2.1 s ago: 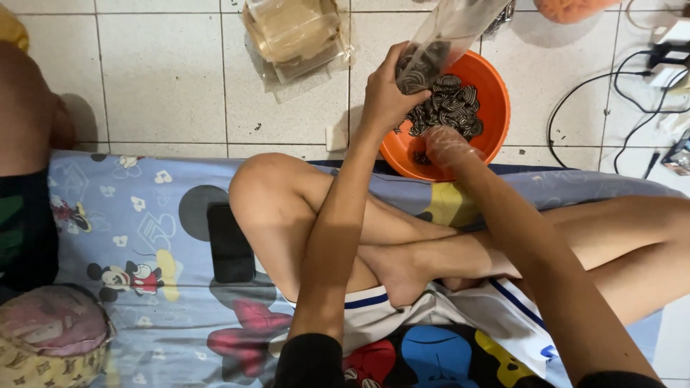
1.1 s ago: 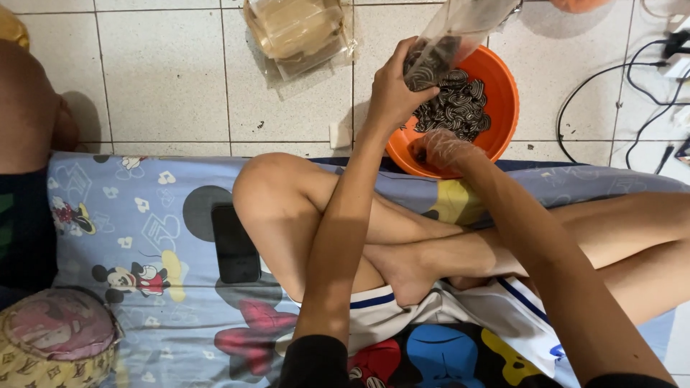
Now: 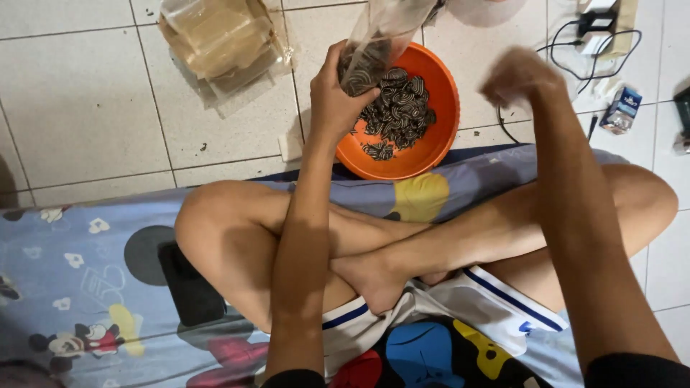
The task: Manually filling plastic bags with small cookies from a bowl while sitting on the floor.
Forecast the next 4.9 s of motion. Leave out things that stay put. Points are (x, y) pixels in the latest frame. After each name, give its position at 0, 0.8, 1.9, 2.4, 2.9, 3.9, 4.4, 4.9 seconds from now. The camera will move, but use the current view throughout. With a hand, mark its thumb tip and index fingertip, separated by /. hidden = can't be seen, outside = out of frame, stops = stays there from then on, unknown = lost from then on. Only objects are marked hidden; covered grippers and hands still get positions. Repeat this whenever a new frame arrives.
clear plastic bag of striped cookies: (382, 41) (381, 44) (386, 42) (387, 43) (382, 43) (411, 36) (361, 33) (367, 16)
left hand: (381, 91)/(355, 45) (380, 95)/(354, 46) (382, 92)/(359, 46) (382, 94)/(358, 47) (378, 96)/(353, 49) (390, 106)/(378, 50) (372, 78)/(335, 36) (374, 79)/(340, 36)
right hand: (479, 94)/(493, 105) (477, 105)/(504, 96) (384, 158)/(364, 160) (381, 165)/(378, 169) (379, 160)/(384, 160) outside/(569, 17) (397, 133)/(391, 138) (376, 74)/(386, 87)

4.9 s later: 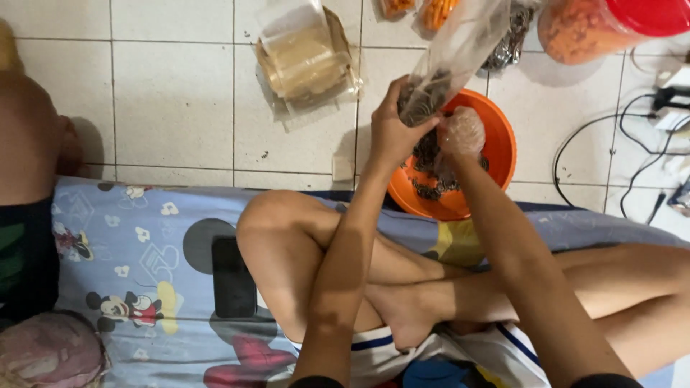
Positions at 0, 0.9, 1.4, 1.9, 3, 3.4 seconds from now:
clear plastic bag of striped cookies: (445, 65) (444, 77) (447, 67) (486, 93) (424, 78) (432, 84)
left hand: (440, 121)/(416, 78) (438, 124)/(416, 81) (436, 121)/(415, 78) (464, 152)/(457, 100) (449, 124)/(422, 84) (451, 127)/(427, 86)
right hand: (437, 114)/(446, 127) (432, 184)/(436, 179) (427, 135)/(429, 147) (687, 42)/(675, 41) (444, 177)/(431, 175) (420, 194)/(419, 197)

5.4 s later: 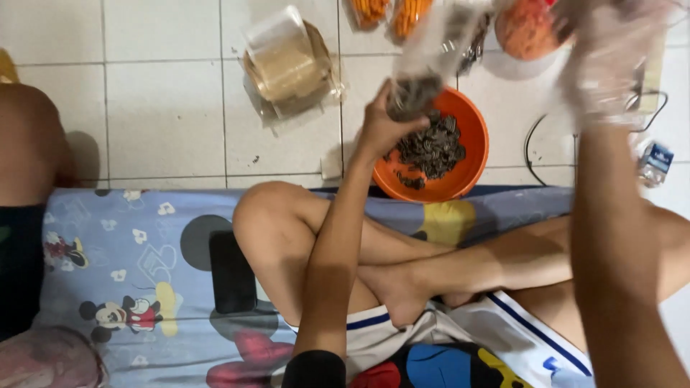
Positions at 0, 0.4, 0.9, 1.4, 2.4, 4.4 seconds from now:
clear plastic bag of striped cookies: (433, 63) (389, 69) (403, 71) (405, 74) (437, 69) (406, 78)
left hand: (432, 120)/(412, 86) (410, 105)/(381, 78) (416, 106)/(388, 76) (418, 109)/(392, 79) (433, 134)/(416, 90) (417, 109)/(388, 72)
right hand: outside/(597, 4) (431, 187)/(431, 183) (395, 185)/(401, 177) (407, 186)/(404, 190) (475, 138)/(467, 130) (407, 185)/(400, 189)

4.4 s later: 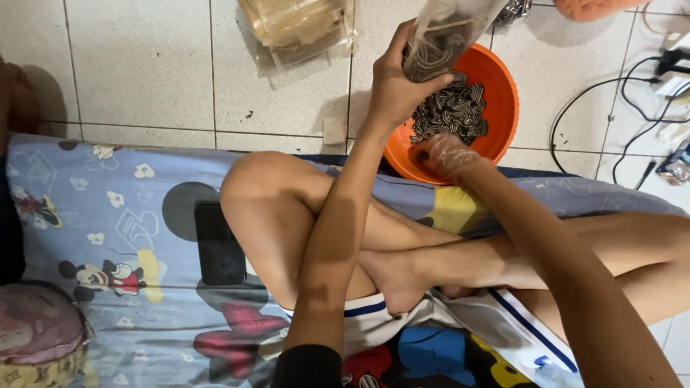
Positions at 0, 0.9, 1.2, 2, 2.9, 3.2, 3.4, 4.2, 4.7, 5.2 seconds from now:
clear plastic bag of striped cookies: (447, 36) (470, 7) (498, 27) (447, 1) outside outside outside (533, 99) outside (401, 2)
left hand: (454, 77)/(425, 24) (459, 91)/(436, 32) (460, 113)/(453, 46) (448, 71)/(421, 17) (437, 63)/(408, 11) (441, 66)/(414, 14) (445, 79)/(423, 24) (496, 152)/(502, 97) (435, 49)/(392, 19) (420, 41)/(380, 7)
right hand: (423, 162)/(413, 165) (453, 160)/(446, 153) (577, 3)/outside (529, 51)/(525, 51) (426, 103)/(427, 90) (428, 105)/(428, 111) (464, 113)/(461, 108) (622, 100)/(626, 81) (516, 69)/(505, 74) (421, 103)/(436, 105)

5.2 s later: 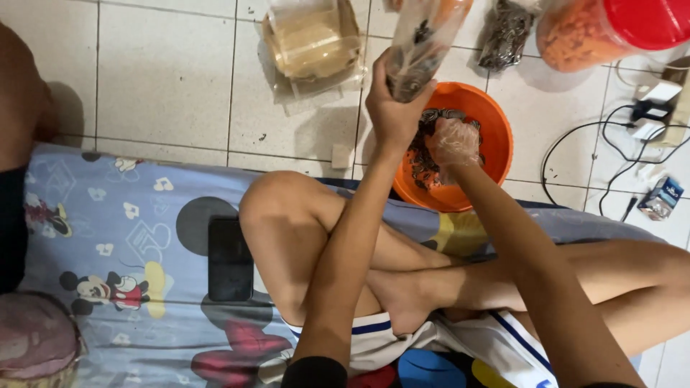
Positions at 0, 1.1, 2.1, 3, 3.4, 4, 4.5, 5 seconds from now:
clear plastic bag of striped cookies: (420, 50) (442, 43) (510, 137) (432, 63) (446, 55) (451, 44) (448, 47) (521, 105)
dark striped cookie: hidden hidden hidden hidden hidden hidden (471, 115) outside
left hand: (436, 83)/(402, 53) (443, 86)/(410, 49) (475, 181)/(490, 131) (455, 95)/(423, 66) (453, 91)/(421, 55) (450, 91)/(419, 52) (453, 92)/(425, 54) (482, 164)/(490, 107)
right hand: (428, 136)/(441, 138) (435, 115)/(440, 126) (595, 149)/(605, 135) (489, 149)/(479, 140) (451, 134)/(445, 134) (434, 123)/(439, 128) (467, 120)/(465, 119) (685, 104)/outside

